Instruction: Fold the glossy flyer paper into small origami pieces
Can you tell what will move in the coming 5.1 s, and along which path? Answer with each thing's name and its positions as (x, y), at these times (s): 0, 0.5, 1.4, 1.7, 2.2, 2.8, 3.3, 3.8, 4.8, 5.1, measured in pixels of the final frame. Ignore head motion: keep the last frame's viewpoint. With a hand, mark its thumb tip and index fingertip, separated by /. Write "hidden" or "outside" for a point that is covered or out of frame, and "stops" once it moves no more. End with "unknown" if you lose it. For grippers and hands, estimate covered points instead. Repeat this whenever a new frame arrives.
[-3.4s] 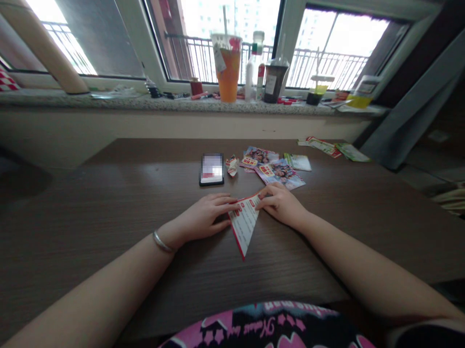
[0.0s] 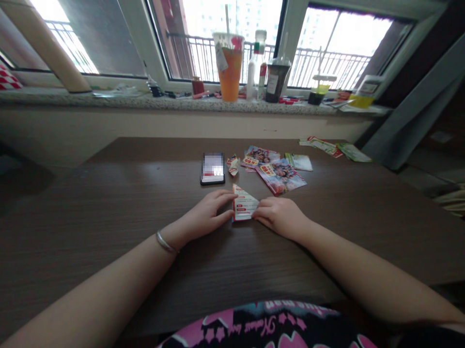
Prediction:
left hand: (234, 213)/(239, 197) (236, 224)/(243, 209) (236, 215)/(236, 218) (235, 223)/(242, 198) (234, 221)/(233, 186) (229, 223)/(244, 219) (234, 233)/(240, 214) (235, 237)/(244, 210) (236, 229)/(241, 201) (235, 223)/(241, 202)
right hand: (255, 217)/(254, 218) (256, 216)/(257, 218) (252, 222)/(253, 220) (254, 214)/(255, 215) (260, 200)/(263, 203) (267, 194)/(272, 200) (259, 201)/(266, 208) (258, 204)/(265, 207) (256, 231)/(242, 214) (255, 221)/(246, 220)

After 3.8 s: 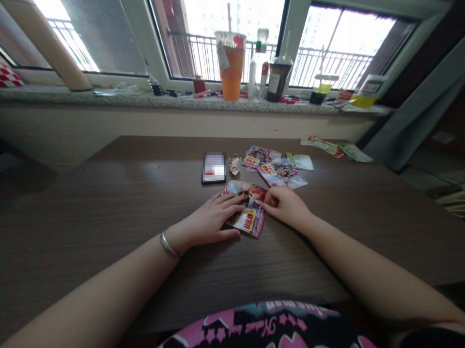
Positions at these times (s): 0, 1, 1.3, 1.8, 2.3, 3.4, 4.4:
red-bordered origami flyer paper: (246, 207) (245, 206) (245, 204) (247, 208) (248, 225) (255, 228) (250, 224)
left hand: (239, 236)/(248, 209) (240, 228)/(245, 200) (239, 223)/(245, 202) (240, 228)/(248, 208) (237, 228)/(245, 209) (237, 224)/(246, 208) (243, 220)/(250, 210)
right hand: (262, 203)/(268, 207) (260, 230)/(246, 213) (260, 220)/(250, 219) (262, 216)/(249, 215) (265, 216)/(263, 222) (263, 210)/(262, 212) (260, 204)/(254, 206)

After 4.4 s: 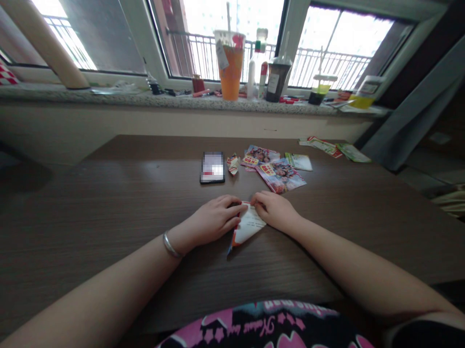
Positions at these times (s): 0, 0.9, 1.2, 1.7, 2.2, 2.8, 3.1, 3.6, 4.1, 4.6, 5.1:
red-bordered origami flyer paper: (247, 224) (238, 231) (238, 232) (243, 232) (241, 217) (242, 211) (243, 212) (241, 211) (239, 213) (243, 223) (250, 221)
left hand: (241, 220)/(248, 210) (238, 214)/(231, 205) (238, 215)/(231, 207) (238, 216)/(234, 214) (239, 203)/(239, 195) (237, 201)/(239, 200) (238, 201)/(240, 201) (236, 199)/(235, 200) (237, 199)/(236, 200) (241, 205)/(240, 203) (239, 214)/(244, 207)
right hand: (258, 204)/(252, 206) (248, 217)/(243, 213) (248, 216)/(242, 213) (248, 214)/(242, 207) (250, 205)/(251, 210) (250, 205)/(252, 206) (248, 206)/(251, 206) (250, 205)/(249, 204) (248, 208)/(250, 207) (246, 208)/(249, 211) (250, 206)/(252, 210)

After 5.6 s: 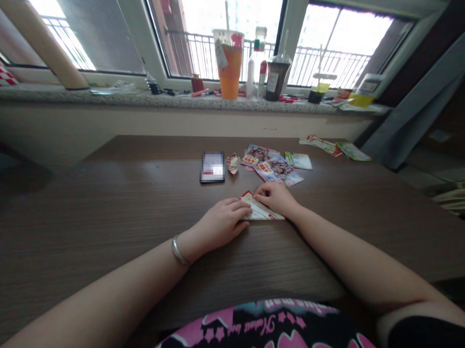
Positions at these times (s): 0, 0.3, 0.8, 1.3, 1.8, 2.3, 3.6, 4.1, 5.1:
red-bordered origami flyer paper: (254, 209) (254, 207) (253, 208) (255, 208) (256, 207) (257, 207) (255, 205) (252, 199) (254, 200)
left hand: (248, 224)/(255, 215) (248, 228)/(255, 215) (244, 232)/(254, 224) (246, 235)/(259, 224) (244, 234)/(257, 221) (246, 237)/(258, 220) (247, 236)/(256, 219) (248, 230)/(255, 210) (247, 232)/(252, 214)
right hand: (254, 196)/(256, 199) (254, 196)/(256, 198) (255, 197)/(257, 199) (256, 196)/(259, 199) (258, 196)/(258, 198) (257, 196)/(260, 199) (266, 213)/(261, 220) (260, 212)/(254, 214) (275, 209)/(272, 213)

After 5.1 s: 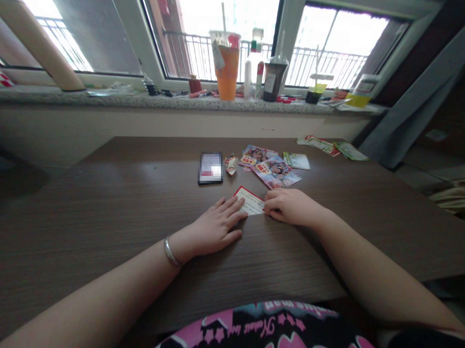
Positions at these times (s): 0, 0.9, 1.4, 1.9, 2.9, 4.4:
right hand: (269, 211)/(267, 216) (285, 210)/(282, 215) (286, 204)/(284, 207) (257, 212)/(249, 215) (253, 210)/(248, 211) (258, 211)/(253, 211)

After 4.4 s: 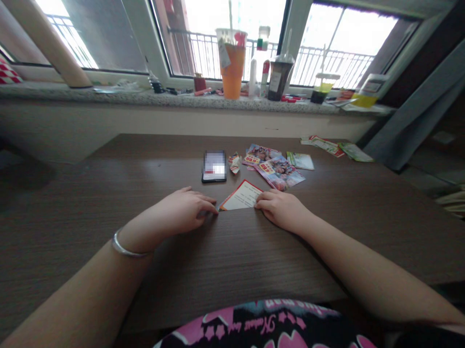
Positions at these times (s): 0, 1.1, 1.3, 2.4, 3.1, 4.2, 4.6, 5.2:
red-bordered origami flyer paper: (245, 197) (243, 196) (244, 197) (244, 199) (245, 198) (243, 201) (247, 205) (245, 213)
left hand: (204, 216)/(218, 218) (233, 218)/(242, 211) (231, 217)/(239, 215) (228, 214)/(239, 214) (227, 213)/(237, 212) (230, 217)/(237, 194) (233, 221)/(241, 214) (224, 217)/(239, 208)
right hand: (261, 209)/(256, 209) (256, 212)/(245, 209) (264, 207)/(256, 208) (275, 199)/(273, 204) (275, 196)/(270, 197) (260, 207)/(253, 200) (256, 208)/(257, 199) (258, 218)/(248, 216)

